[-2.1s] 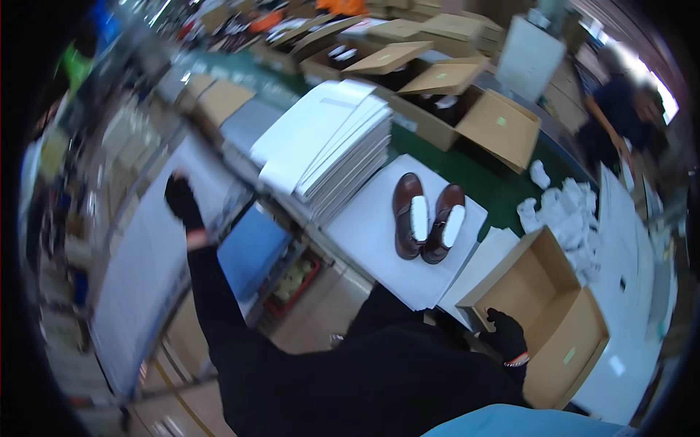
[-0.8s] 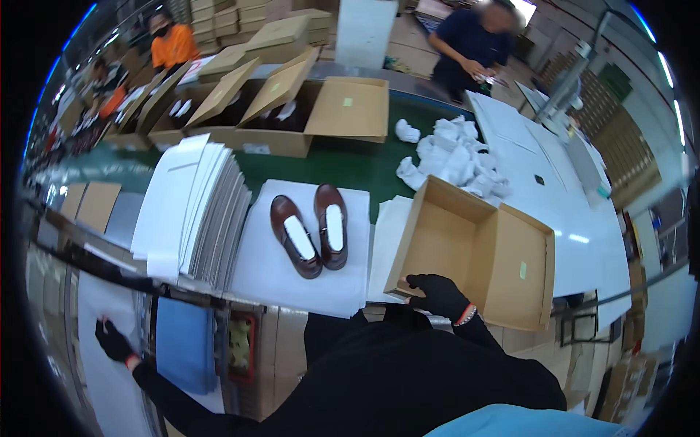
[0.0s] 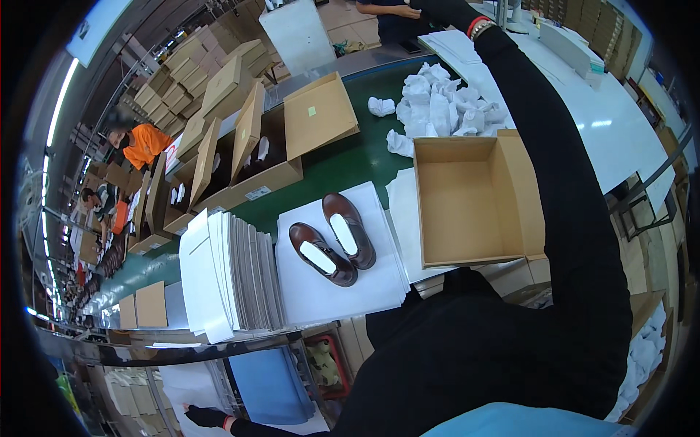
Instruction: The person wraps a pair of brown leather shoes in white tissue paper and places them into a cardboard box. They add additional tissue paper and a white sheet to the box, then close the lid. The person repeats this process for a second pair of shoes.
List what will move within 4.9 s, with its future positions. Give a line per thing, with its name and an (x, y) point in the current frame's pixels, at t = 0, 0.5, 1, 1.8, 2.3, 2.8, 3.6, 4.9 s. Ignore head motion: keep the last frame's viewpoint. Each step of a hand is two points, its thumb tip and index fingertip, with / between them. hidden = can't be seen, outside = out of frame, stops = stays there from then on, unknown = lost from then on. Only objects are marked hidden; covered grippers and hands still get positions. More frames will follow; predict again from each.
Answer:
cardboard shoe box: (472, 199) (470, 232) (479, 193) stops
large translucent tissue sheet: (195, 399) outside (280, 301) (447, 247) (452, 221) (452, 222) (457, 202) (471, 207)
left hand: (188, 410)/(182, 410) (187, 426)/(194, 429) (414, 310)/(411, 283) (339, 226)/(327, 206) (384, 217)/(368, 192) (434, 254)/(418, 222) (429, 255)/(410, 228) (434, 269)/(421, 251)
right hand: (413, 3)/outside (395, 207)/(378, 199) (372, 236)/(366, 229) (611, 166)/(606, 162) (623, 157)/(624, 154) (565, 110)/(566, 90) (468, 152)/(469, 127) (402, 158)/(414, 159)

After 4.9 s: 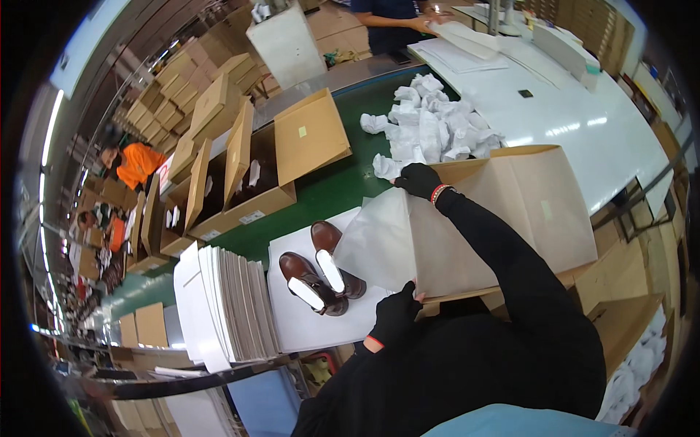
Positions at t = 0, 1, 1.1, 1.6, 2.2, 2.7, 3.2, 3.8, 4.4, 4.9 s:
large translucent tissue sheet: (465, 229) (473, 222) (473, 222) (473, 222) (473, 222) (473, 222) (473, 222) (488, 229) (497, 229) (497, 229)
brown leather boot: (311, 284) (311, 284) (311, 284) (311, 284) (304, 291) (279, 351) (462, 244) (446, 228) stops
left hand: (425, 299)/(413, 281) (314, 302)/(377, 261) (336, 294)/(378, 258) (278, 324)/(248, 312) (339, 294)/(298, 290) (220, 329)/(221, 315) (393, 278)/(382, 255) (431, 292)/(427, 257) (400, 315)/(400, 320) (419, 315)/(417, 307)
right hand: (393, 184)/(406, 183) (507, 219)/(440, 241) (503, 222)/(443, 238) (492, 212)/(464, 227) (490, 229)/(468, 245) (436, 284)/(413, 240) (492, 225)/(468, 228) (457, 211)/(444, 216) (459, 305)/(452, 286) (462, 297)/(457, 281)

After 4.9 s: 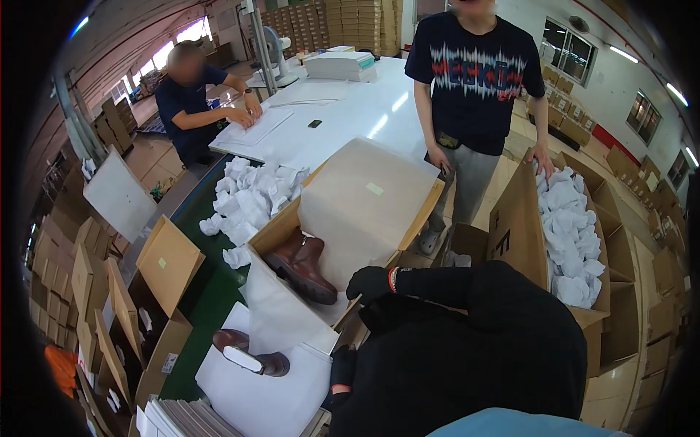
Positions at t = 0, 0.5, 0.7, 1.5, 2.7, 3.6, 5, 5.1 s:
cardboard shoe box: (334, 238) (336, 239) (331, 234) (332, 245) (324, 249) stops
crumpled white paper wad: hidden hidden hidden hidden (217, 227) (292, 314) (332, 292) (336, 294)
left hand: (354, 349)/(348, 346) (354, 347)/(351, 349) (355, 347)/(352, 347) (322, 350)/(302, 341) (291, 310)/(216, 330) (306, 345)/(274, 341) (327, 307)/(328, 295) (328, 305)/(330, 298)
right hand: (364, 306)/(350, 298) (366, 304)/(351, 295) (365, 305)/(353, 295) (375, 303)/(359, 294) (238, 237)/(227, 231) (314, 328)/(289, 288) (315, 278)/(285, 273) (314, 279)/(285, 274)

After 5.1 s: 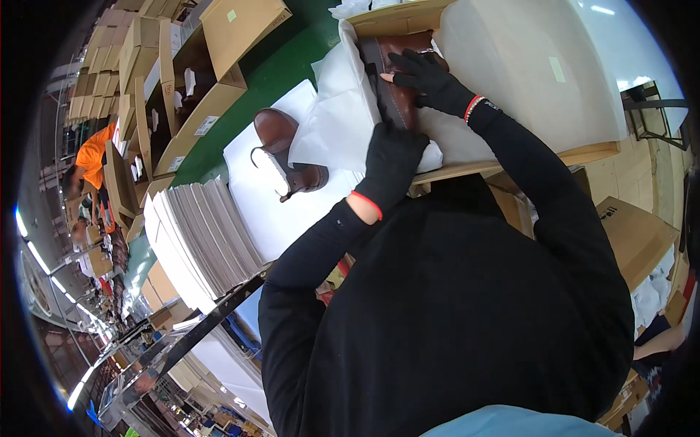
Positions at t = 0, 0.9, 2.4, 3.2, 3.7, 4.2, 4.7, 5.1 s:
large translucent tissue sheet: (478, 76) (463, 117) (468, 70) (495, 73) stops
narrow white slotted card strip: (172, 251) (172, 251) (177, 259) (167, 245) (293, 136) stops
white rectangular card sheet: hidden hidden (153, 277) (153, 277) (167, 265) (168, 256) (202, 162) (430, 89)
left hand: (411, 150)/(419, 143) (340, 138)/(350, 120) (173, 260)/(166, 276) (193, 215)/(160, 219) (182, 209)/(165, 213) (143, 271)/(140, 282) (163, 199)/(153, 179) (386, 89)/(366, 53)
right hand: (415, 98)/(382, 76) (415, 76)/(417, 27) (462, 145)/(436, 94) (439, 168)/(412, 126) (438, 173)/(416, 131) (426, 179)/(401, 138) (486, 121)/(481, 83) (520, 134)/(529, 97)

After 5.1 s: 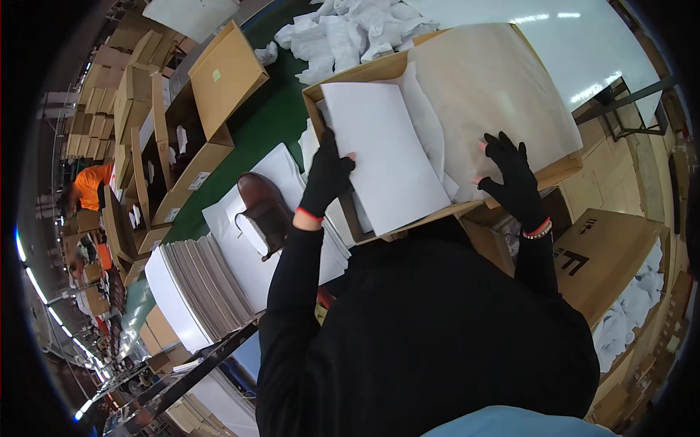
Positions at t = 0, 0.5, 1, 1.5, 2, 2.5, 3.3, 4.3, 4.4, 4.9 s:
brown leather boot: (262, 213) (262, 213) (265, 223) (421, 156) (429, 160) stops
crumpled white paper wad: hidden hidden hidden hidden hidden (323, 68) (340, 235) (331, 246) (322, 232) (305, 253)
white rectangular card sheet: (385, 153) (371, 115) stops
left hand: (350, 154)/(329, 121) (341, 165)/(307, 124) (263, 220)/(242, 209) (415, 159)/(386, 131) (422, 162)/(402, 132) (324, 88)/(318, 69) (311, 252)/(334, 220) (329, 268)/(306, 253) (312, 262)/(290, 254) (294, 260)/(269, 241)
right hand: (478, 179)/(483, 142) (480, 179)/(487, 134) (477, 152)/(492, 118) (482, 146)/(503, 115) (486, 144)/(506, 115) (486, 137)/(485, 122) (380, 251)/(351, 187) (333, 277)/(331, 237) (327, 256)/(354, 176) (314, 290)/(301, 242)

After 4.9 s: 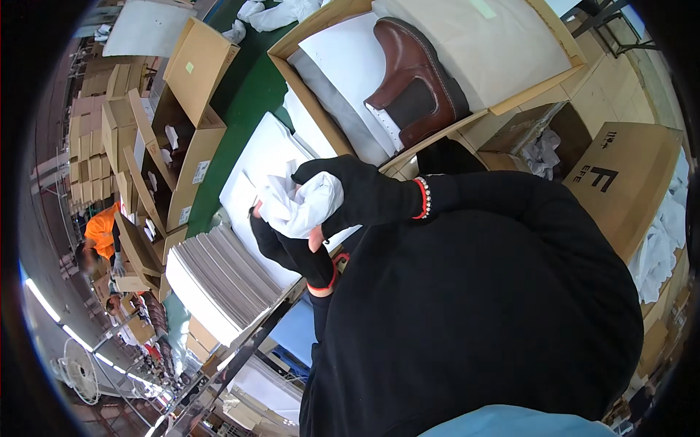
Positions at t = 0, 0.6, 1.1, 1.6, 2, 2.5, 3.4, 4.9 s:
cardboard shoe box: (410, 66) (410, 66) (410, 66) (410, 66) (401, 67) (389, 63) outside outside
large translucent tissue sheet: (470, 49) (470, 49) (454, 54) (369, 61) (362, 76) (377, 81) (461, 1) hidden
crumpled white paper wad: (299, 202) (346, 59) (382, 15) hidden hidden hidden hidden hidden
left hand: (290, 213)/(261, 200) (353, 75)/(324, 49) (382, 26)/(372, 10) (335, 129)/(273, 91) (342, 159)/(346, 148) (369, 164)/(367, 160) (440, 42)/(412, 29) (193, 155)/(182, 149)
right hand: (314, 239)/(291, 189) (484, 31)/(493, 6) (517, 57)/(528, 52) (340, 111)/(322, 117) (406, 138)/(395, 133) (323, 99)/(309, 75) unknown

